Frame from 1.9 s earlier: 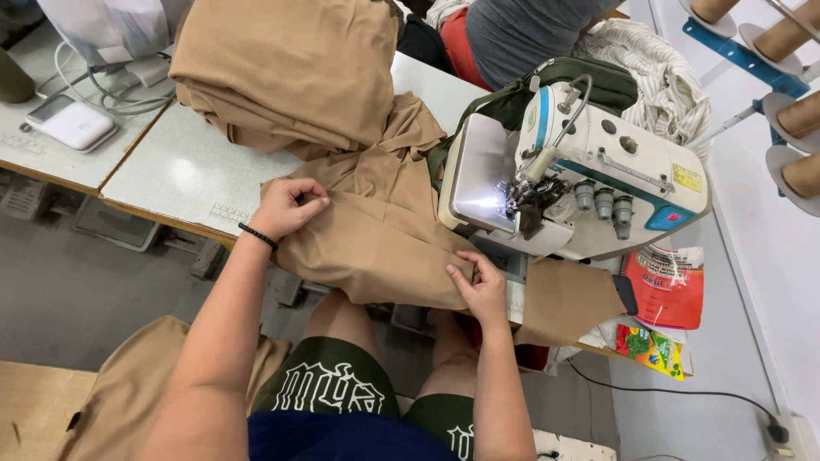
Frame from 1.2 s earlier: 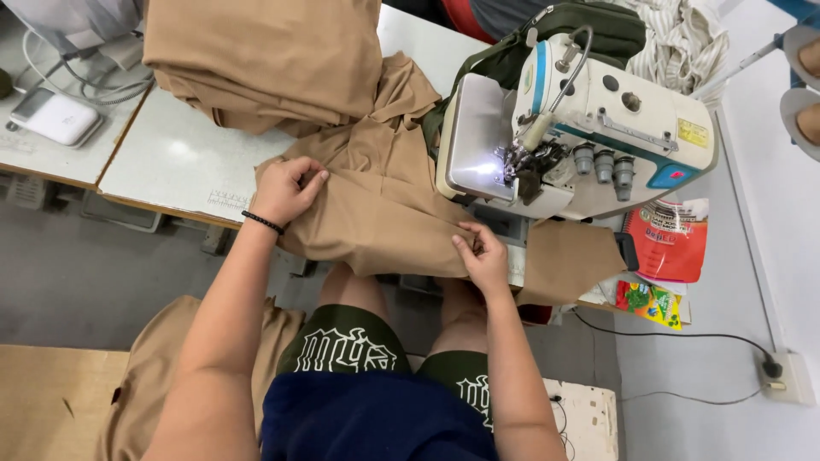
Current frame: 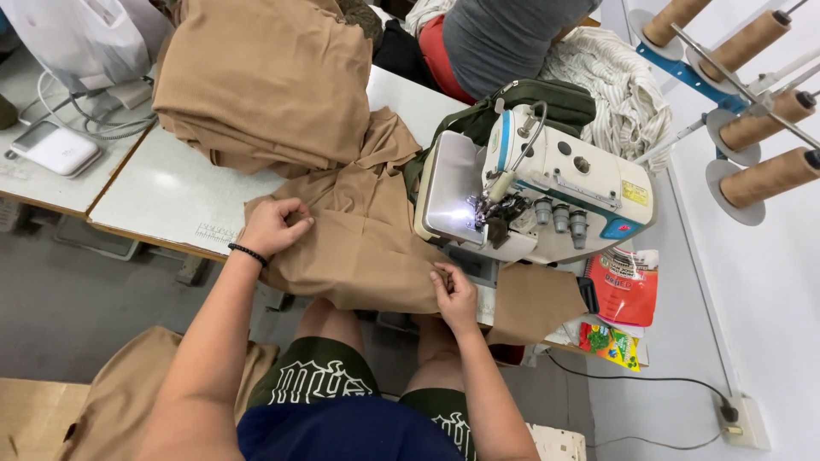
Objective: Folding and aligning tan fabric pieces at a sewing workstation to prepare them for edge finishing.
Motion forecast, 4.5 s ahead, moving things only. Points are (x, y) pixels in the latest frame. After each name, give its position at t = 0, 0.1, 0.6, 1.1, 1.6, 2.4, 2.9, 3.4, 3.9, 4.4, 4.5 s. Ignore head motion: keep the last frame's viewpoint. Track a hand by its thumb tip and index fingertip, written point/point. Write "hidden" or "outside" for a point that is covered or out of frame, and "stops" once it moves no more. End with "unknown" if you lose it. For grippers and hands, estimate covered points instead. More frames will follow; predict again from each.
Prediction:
tan ribbed fabric panel: (355, 270) (355, 270) (354, 270) (353, 268) (356, 273) (347, 293) (348, 277) (355, 275) (351, 274) (382, 351) (366, 391)
left hand: (308, 221)/(306, 218) (308, 220)/(306, 218) (308, 219)/(305, 217) (307, 219)/(304, 217) (299, 233)/(295, 231) (281, 251)/(270, 252) (286, 240)/(277, 239) (288, 254)/(274, 246) (287, 247)/(276, 246) (397, 352)/(410, 335) (394, 348)/(421, 328)
right hand: (432, 273)/(436, 264) (432, 273)/(435, 264) (432, 272)/(434, 264) (430, 274)/(435, 264) (441, 274)/(447, 265) (443, 283)/(455, 273) (443, 273)/(449, 266) (440, 275)/(449, 266) (440, 274)/(448, 266) (376, 378)/(372, 357) (385, 401)/(372, 382)

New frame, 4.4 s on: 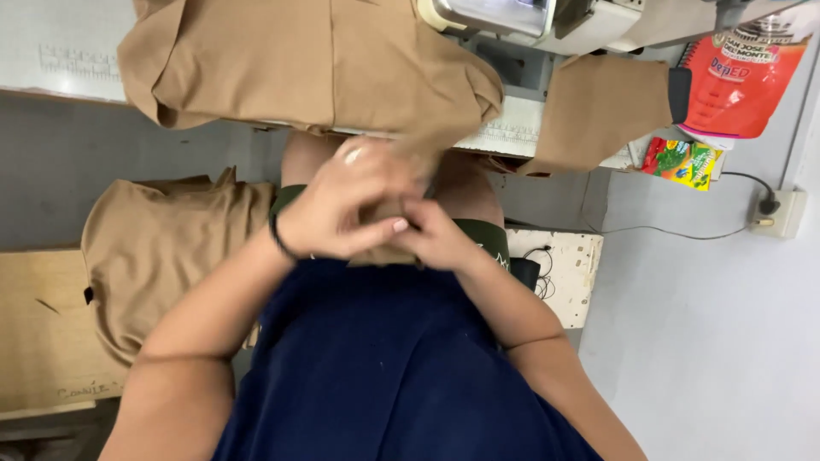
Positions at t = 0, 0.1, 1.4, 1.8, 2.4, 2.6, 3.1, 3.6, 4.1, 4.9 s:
tan ribbed fabric panel: (391, 218) (375, 276) (330, 156) (330, 97) (327, 99) (328, 100) (329, 121) (414, 105) (444, 177) (435, 100)
left hand: (412, 234)/(428, 206) (407, 239)/(444, 197) (194, 137)/(158, 138) (216, 48)/(189, 46) (203, 60)/(183, 59) (208, 71)/(187, 56) (141, 112)/(117, 99) (222, 67)/(221, 60) (435, 168)/(466, 150) (335, 55)/(315, 22)
right hand: (388, 239)/(379, 213) (402, 270)/(382, 250) (485, 142)/(500, 116) (468, 76)/(485, 60) (466, 79)/(483, 64) (462, 81)/(482, 65) (507, 92)/(526, 88) (619, 88)/(619, 86) (436, 194)/(477, 159) (563, 125)/(574, 129)

